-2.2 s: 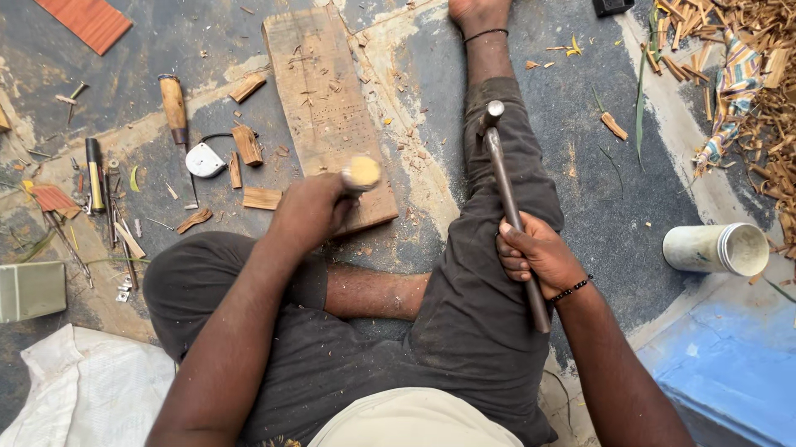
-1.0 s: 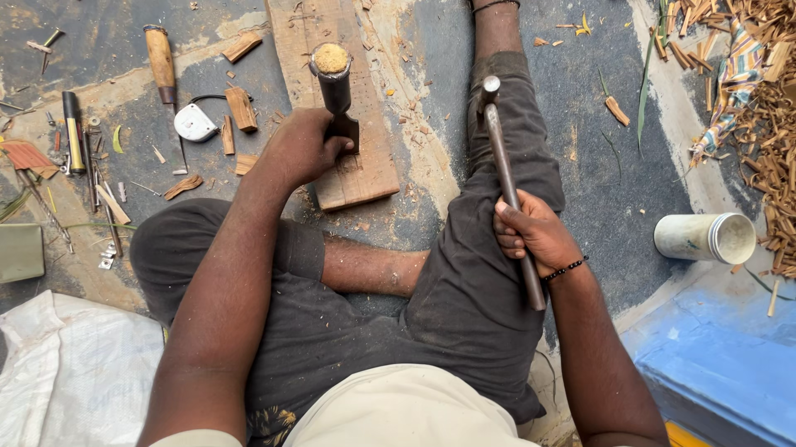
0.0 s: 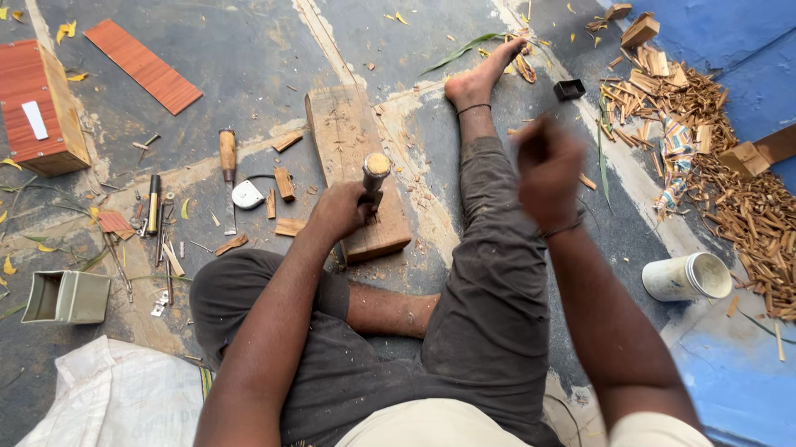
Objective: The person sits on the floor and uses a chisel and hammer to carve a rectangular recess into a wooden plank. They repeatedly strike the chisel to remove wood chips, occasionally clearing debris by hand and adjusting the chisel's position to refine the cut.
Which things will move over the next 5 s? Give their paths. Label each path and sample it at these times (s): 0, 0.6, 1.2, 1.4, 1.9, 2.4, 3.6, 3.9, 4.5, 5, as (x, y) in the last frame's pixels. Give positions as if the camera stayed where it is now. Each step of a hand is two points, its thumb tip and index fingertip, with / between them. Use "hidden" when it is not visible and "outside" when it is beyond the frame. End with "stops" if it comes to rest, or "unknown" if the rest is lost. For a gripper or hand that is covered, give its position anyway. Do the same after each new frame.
wide chisel with black handle: (373, 186) (366, 165) (317, 163) (309, 157) (275, 202) (289, 235) (375, 109) (363, 135) (366, 170) (355, 165)
metal claw hammer: (542, 155) (510, 146) (444, 217) (441, 222) (442, 232) (495, 265) (516, 264) (517, 259) (457, 218) (450, 220)
left hand: (368, 206)/(371, 201) (365, 196)/(366, 188) (358, 191)/(350, 187) (345, 177)/(345, 165) (326, 195)/(324, 181) (324, 223)/(298, 218) (404, 161)/(417, 134) (380, 168)/(375, 154) (380, 199)/(387, 184) (364, 190)/(365, 180)
right hand: (531, 124)/(532, 131) (483, 174)/(491, 194) (431, 225)/(441, 234) (431, 226)/(440, 233) (442, 227)/(430, 237) (488, 260)/(484, 278) (507, 265)/(497, 267) (506, 257)/(497, 255) (453, 226)/(453, 220) (448, 226)/(447, 220)

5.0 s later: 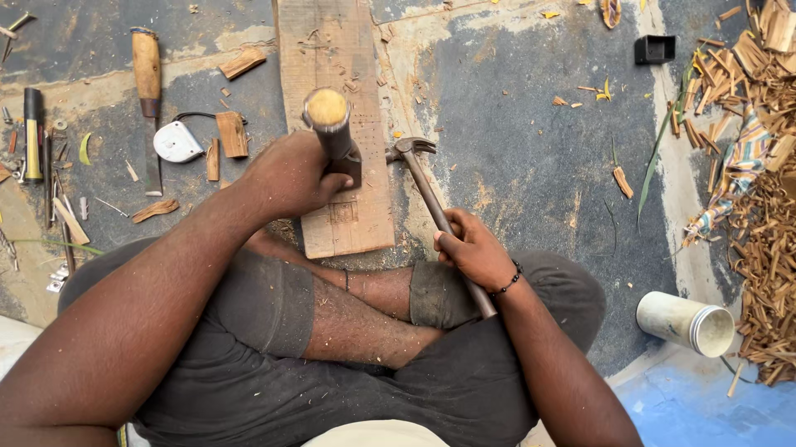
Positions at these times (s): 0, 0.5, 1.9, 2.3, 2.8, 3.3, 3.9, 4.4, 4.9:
wide chisel with black handle: (338, 143) (351, 147) (330, 155) (328, 160) (328, 157) (343, 164) (345, 172) (335, 156) (332, 160)
metal claw hammer: (442, 223) (436, 224) (443, 229) (443, 227) (448, 227) (636, 185) (466, 66) (477, 147) (512, 144)
left hand: (346, 182)/(350, 164) (358, 192)/(379, 149) (376, 177)/(382, 174) (376, 181)/(385, 175) (374, 181)/(382, 176) (380, 196)/(390, 187) (376, 202)/(387, 193) (380, 184)/(387, 177) (382, 183)/(392, 172)
right hand: (438, 233)/(437, 220) (433, 244)/(441, 217) (439, 246)/(449, 219) (439, 244)/(447, 217) (444, 244)/(451, 215) (549, 208)/(543, 207) (489, 166)/(533, 165) (474, 199)/(498, 200) (491, 178)/(506, 175)

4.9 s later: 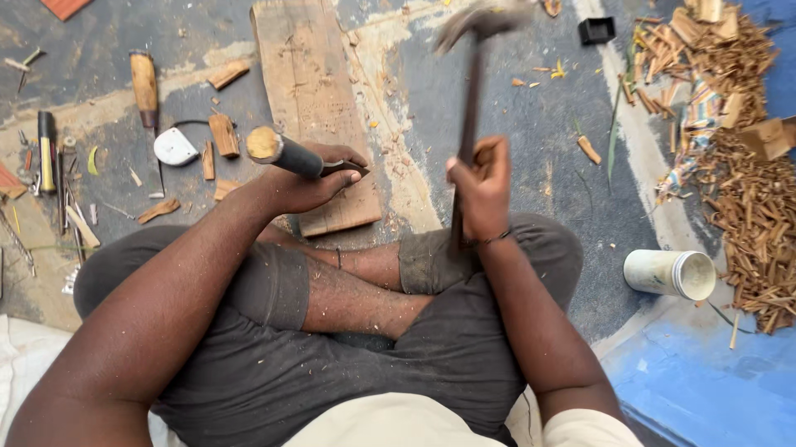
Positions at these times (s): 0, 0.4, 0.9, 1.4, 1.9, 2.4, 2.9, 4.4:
wide chisel with black handle: (306, 160) (307, 159) (300, 156) (308, 160) (309, 184) (303, 170) (314, 186) (383, 220)
metal claw hammer: (469, 127) (487, 177) (491, 173) (590, 172) (567, 122) (494, 168) (418, 163) (412, 149)
left hand: (355, 177)/(364, 166) (354, 182)/(364, 168) (348, 182)/(359, 166) (341, 185)/(365, 160) (327, 202)/(365, 152) (341, 187)/(359, 155) (332, 167)/(341, 130) (349, 229)/(335, 156)
right hand: (454, 160)/(467, 156) (499, 146)/(479, 155) (501, 141)/(494, 153) (541, 135)/(551, 125) (547, 140)/(560, 117) (493, 142)/(487, 149) (422, 193)/(420, 151) (406, 246)/(375, 210)

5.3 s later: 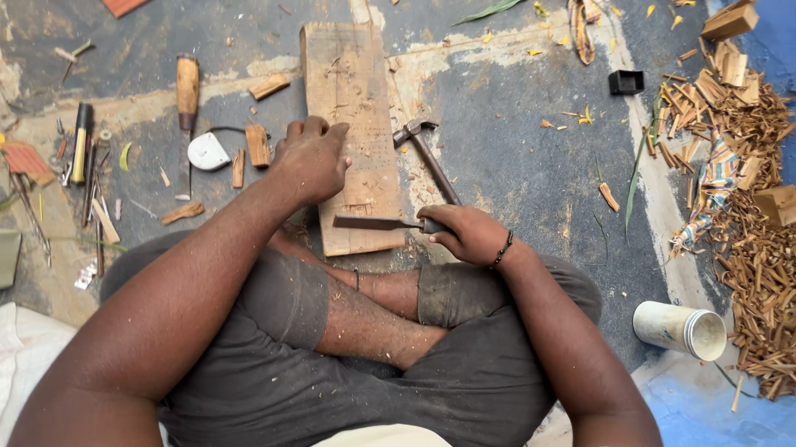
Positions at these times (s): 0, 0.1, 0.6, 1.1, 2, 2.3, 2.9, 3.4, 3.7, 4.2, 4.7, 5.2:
wide chisel with black handle: (410, 225) (419, 207) (425, 179) (415, 145) (415, 145) (466, 175) (423, 219) (460, 179) (410, 170) (380, 152) (390, 111) (388, 104)
left hand: (345, 163)/(338, 125) (347, 162)/(339, 122) (347, 141)/(329, 100) (344, 125)/(309, 87) (342, 143)/(290, 88) (340, 153)/(304, 101) (346, 157)/(322, 101) (365, 165)/(347, 117) (352, 175)/(340, 126) (354, 151)/(326, 108) (351, 149)/(328, 107) (348, 151)/(327, 111)
right hand: (431, 235)/(421, 211) (434, 221)/(431, 201) (435, 196)/(439, 189) (429, 170)/(435, 160) (425, 160)/(434, 164) (474, 193)/(482, 182) (428, 225)/(433, 187) (496, 157)/(468, 158) (404, 131)/(403, 145) (368, 117)/(373, 136) (386, 86)/(393, 119) (377, 81)/(383, 112)

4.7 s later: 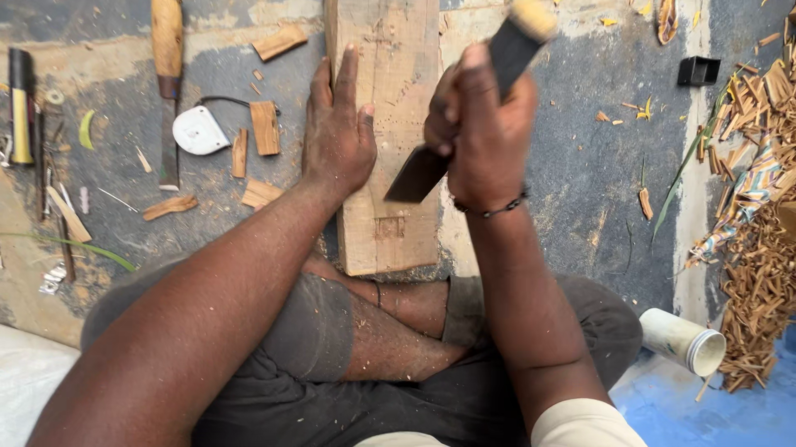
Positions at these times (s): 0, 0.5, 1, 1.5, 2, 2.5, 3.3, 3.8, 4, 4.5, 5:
wide chisel with black handle: (466, 106) (462, 92) (414, 135) (413, 156) (427, 126) (467, 99) (418, 147) (440, 173) (457, 254) (404, 305) (407, 289)
left hand: (367, 111)/(345, 50) (361, 113)/(341, 53) (361, 117)/(338, 56) (361, 119)/(340, 60) (362, 121)/(343, 61) (357, 114)/(342, 57) (362, 111)/(346, 53) (364, 104)/(352, 37) (370, 97)/(356, 32) (366, 103)/(332, 20) (381, 150)/(365, 56)
right hand: (474, 71)/(463, 113) (457, 56)/(447, 96) (392, 93)/(436, 90) (399, 94)/(402, 121) (414, 80)/(414, 111) (468, 62)/(451, 95) (421, 96)/(416, 126) (437, 148)/(428, 159) (424, 264)/(430, 245) (385, 348)/(398, 290) (381, 346)/(392, 280)

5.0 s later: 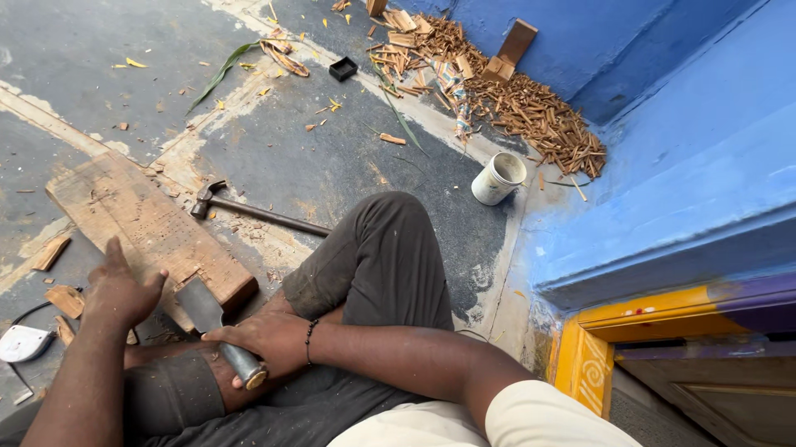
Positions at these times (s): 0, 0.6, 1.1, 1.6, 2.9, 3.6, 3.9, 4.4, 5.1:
wide chisel with black handle: (220, 333) (217, 328) (214, 336) (207, 345) (189, 309) (158, 294) (162, 291) (179, 293) (190, 286)
left hand: (166, 274)/(105, 238) (205, 295)/(155, 271) (215, 302)/(176, 274) (214, 299)/(164, 281) (192, 270)/(158, 251) (121, 266)/(128, 272) (119, 265)/(126, 280) (151, 268)/(145, 275) (33, 306)/(18, 295)
right hand: (235, 389)/(206, 337) (243, 363)/(197, 332) (246, 361)/(203, 341) (244, 360)/(203, 345) (206, 337)/(172, 324) (182, 344)/(166, 286) (193, 337)/(173, 294) (200, 326)/(193, 294) (211, 299)/(208, 291)

